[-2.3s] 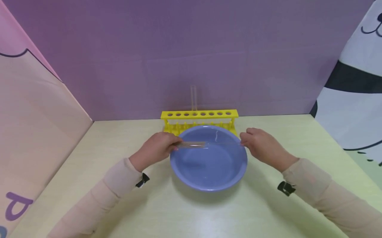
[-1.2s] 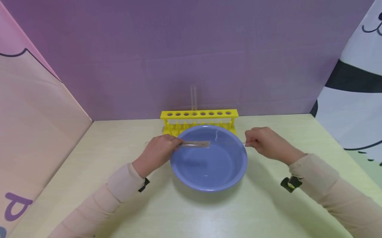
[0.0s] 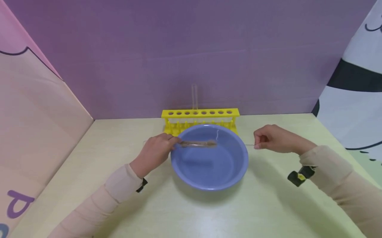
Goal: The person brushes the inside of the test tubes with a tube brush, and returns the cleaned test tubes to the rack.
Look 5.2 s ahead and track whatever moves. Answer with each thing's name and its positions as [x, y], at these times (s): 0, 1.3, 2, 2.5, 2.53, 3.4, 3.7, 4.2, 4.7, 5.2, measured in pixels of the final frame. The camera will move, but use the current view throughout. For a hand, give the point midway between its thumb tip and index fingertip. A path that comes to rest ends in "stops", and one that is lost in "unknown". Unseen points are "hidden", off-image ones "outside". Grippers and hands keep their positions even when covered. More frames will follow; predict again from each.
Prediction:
wire tube brush with brown bristles: [215, 143] [223, 138] [228, 138] [230, 137] [231, 137] [235, 138] [237, 137] [236, 138] stops
left hand: [178, 145] [173, 143] [173, 144] [173, 143] stops
right hand: [257, 149] [264, 134] [270, 133] [272, 133] [273, 133] [278, 135] [280, 136] [279, 136] [278, 136] [277, 139]

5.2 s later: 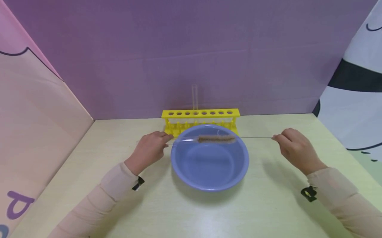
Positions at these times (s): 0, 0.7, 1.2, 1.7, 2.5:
wire tube brush with brown bristles: [234, 138] [233, 138] [232, 138] [232, 138] [226, 140]
right hand: [278, 139] [276, 140] [275, 142] [273, 144] [267, 145]

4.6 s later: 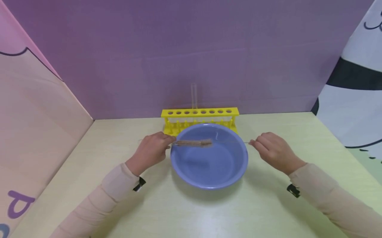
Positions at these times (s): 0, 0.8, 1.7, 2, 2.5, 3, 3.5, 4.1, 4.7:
wire tube brush with brown bristles: [212, 143] [211, 141] [208, 143] [207, 141] [205, 143] [203, 144] [201, 145] [200, 143] [197, 142]
right hand: [252, 144] [250, 142] [247, 149] [246, 146] [246, 150] [243, 152] [240, 152] [236, 150] [239, 144]

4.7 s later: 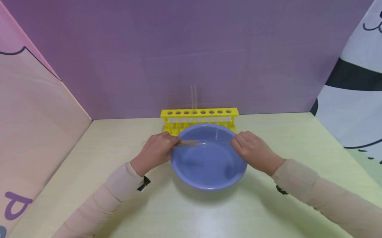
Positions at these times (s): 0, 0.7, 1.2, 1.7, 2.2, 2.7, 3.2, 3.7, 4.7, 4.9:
wire tube brush with brown bristles: [197, 143] [192, 144] [188, 144] [186, 144] [183, 144] [182, 144] [183, 144] [186, 146] [194, 147] [196, 147]
right hand: [238, 144] [234, 144] [228, 145] [226, 146] [220, 144] [219, 146] [218, 147] [222, 150] [232, 152] [234, 152]

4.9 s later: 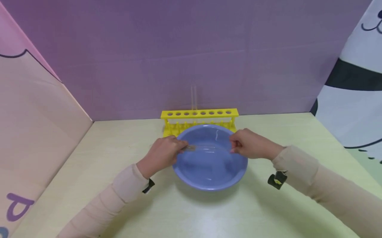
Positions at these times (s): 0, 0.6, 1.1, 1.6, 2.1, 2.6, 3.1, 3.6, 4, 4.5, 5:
clear glass test tube: [183, 147] [182, 147] [181, 147] [180, 147] [180, 147] [179, 147] [179, 147] [178, 147] [177, 146] stops
wire tube brush with brown bristles: [196, 147] [200, 148] [205, 146] [208, 147] [212, 147] [214, 147] [218, 147] [222, 146] [224, 146] [227, 144] [230, 141]
left hand: [185, 149] [184, 149] [183, 149] [182, 149] [181, 150] [180, 150] [180, 150] [180, 148] [178, 148] stops
right hand: [234, 153] [239, 151] [246, 147] [251, 146] [253, 148] [255, 149] [259, 150] [262, 150] [264, 150] [268, 147] [269, 141]

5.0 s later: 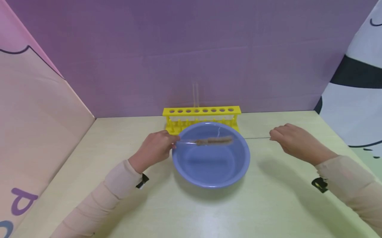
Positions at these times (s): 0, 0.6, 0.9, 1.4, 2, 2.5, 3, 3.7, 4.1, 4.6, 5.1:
wire tube brush with brown bristles: [232, 139] [236, 139] [237, 139] [242, 138] [245, 138] [242, 138] [240, 139] [239, 139] [239, 139] [236, 140] [232, 142]
right hand: [272, 139] [280, 137] [281, 138] [287, 137] [288, 137] [285, 138] [282, 139] [277, 142] [281, 144] [277, 146] [273, 148]

